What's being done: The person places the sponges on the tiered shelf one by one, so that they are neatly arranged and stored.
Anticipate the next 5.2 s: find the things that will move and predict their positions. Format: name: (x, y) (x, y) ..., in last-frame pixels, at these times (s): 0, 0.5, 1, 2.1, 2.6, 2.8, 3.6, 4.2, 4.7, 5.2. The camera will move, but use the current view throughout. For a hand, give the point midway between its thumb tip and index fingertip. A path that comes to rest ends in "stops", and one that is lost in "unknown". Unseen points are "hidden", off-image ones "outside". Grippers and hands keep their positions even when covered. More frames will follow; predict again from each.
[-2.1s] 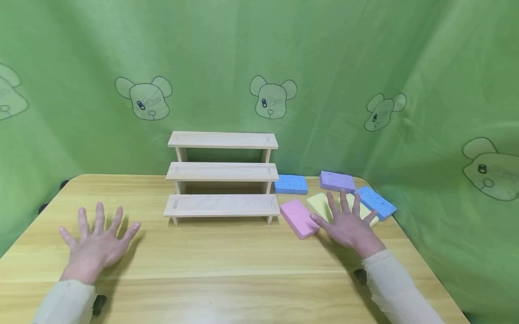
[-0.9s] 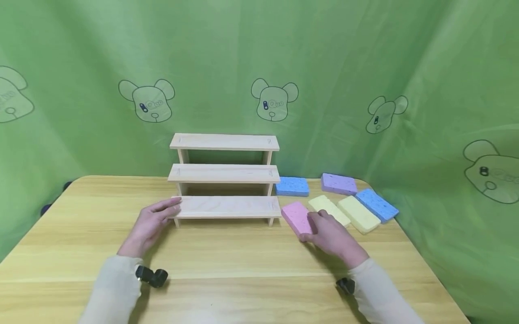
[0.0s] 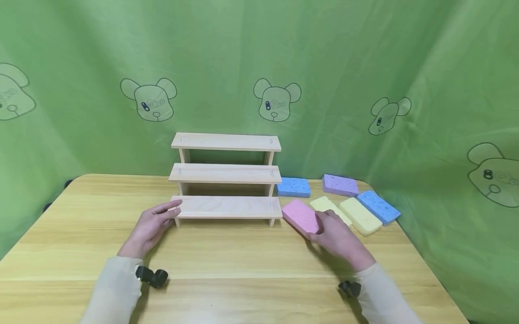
pink sponge: (302, 218) (306, 213) (310, 199) (285, 179) (261, 166) (257, 165) (243, 159) (230, 153) (221, 149) (218, 141)
right hand: (323, 222) (329, 215) (334, 201) (313, 178) (290, 165) (287, 163) (274, 157) (260, 151) (251, 147) (248, 140)

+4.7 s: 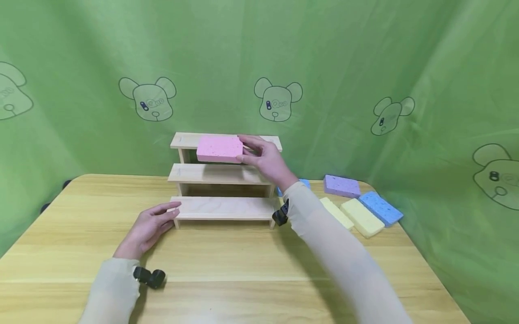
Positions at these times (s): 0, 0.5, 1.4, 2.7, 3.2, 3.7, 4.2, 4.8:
pink sponge: (221, 149) (218, 142) (219, 136) stops
right hand: (251, 147) (249, 140) (246, 133) (294, 159) (317, 177) (325, 185) (333, 194) (339, 210)

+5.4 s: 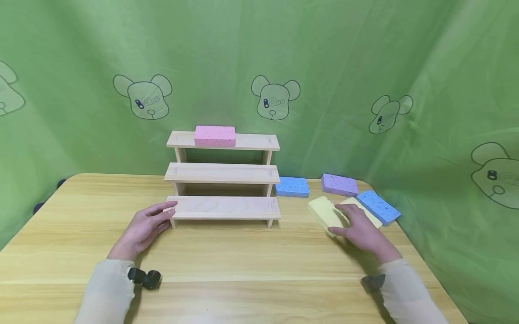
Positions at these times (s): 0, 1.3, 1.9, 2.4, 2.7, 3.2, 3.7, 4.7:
yellow sponge: (328, 216) (321, 202) (310, 187) (294, 173) (290, 166) (282, 159) (275, 151) (263, 137)
right hand: (343, 215) (345, 205) (337, 190) (323, 175) (319, 168) (311, 158) (306, 151) (291, 135)

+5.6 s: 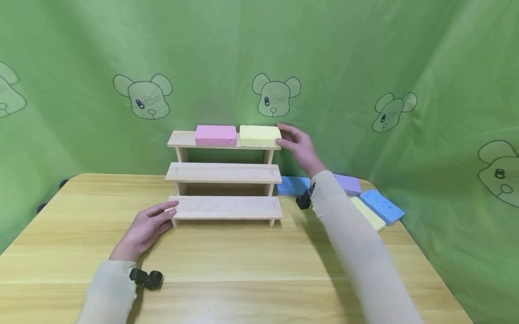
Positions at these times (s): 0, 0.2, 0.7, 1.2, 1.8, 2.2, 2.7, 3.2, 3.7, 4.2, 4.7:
right hand: (291, 133) (294, 132) (305, 141) (315, 156) (323, 171) (323, 177) (320, 182) (316, 183) (314, 182) (315, 185) (318, 186)

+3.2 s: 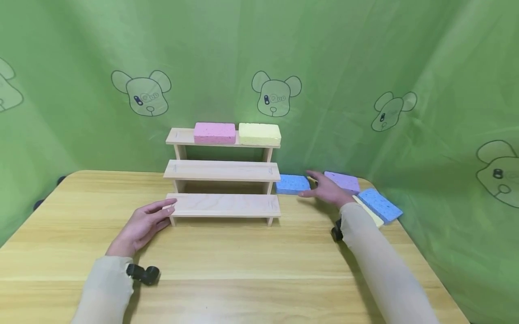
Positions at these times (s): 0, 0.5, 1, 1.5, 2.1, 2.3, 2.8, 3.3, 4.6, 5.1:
blue sponge: (293, 184) (293, 184) (294, 185) (297, 184) (304, 184) (308, 185) (312, 186) (314, 188) (293, 174) (272, 172)
right hand: (315, 182) (313, 181) (313, 184) (317, 185) (324, 185) (328, 185) (334, 186) (337, 187) (319, 175) (299, 172)

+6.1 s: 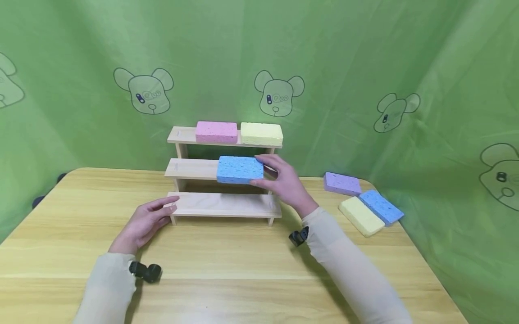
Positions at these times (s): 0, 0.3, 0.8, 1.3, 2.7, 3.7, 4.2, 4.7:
blue sponge: (240, 170) (231, 169) (216, 168) (210, 167) stops
right hand: (267, 169) (258, 169) (243, 167) (237, 165) (293, 182) (349, 201) (378, 212) (381, 221)

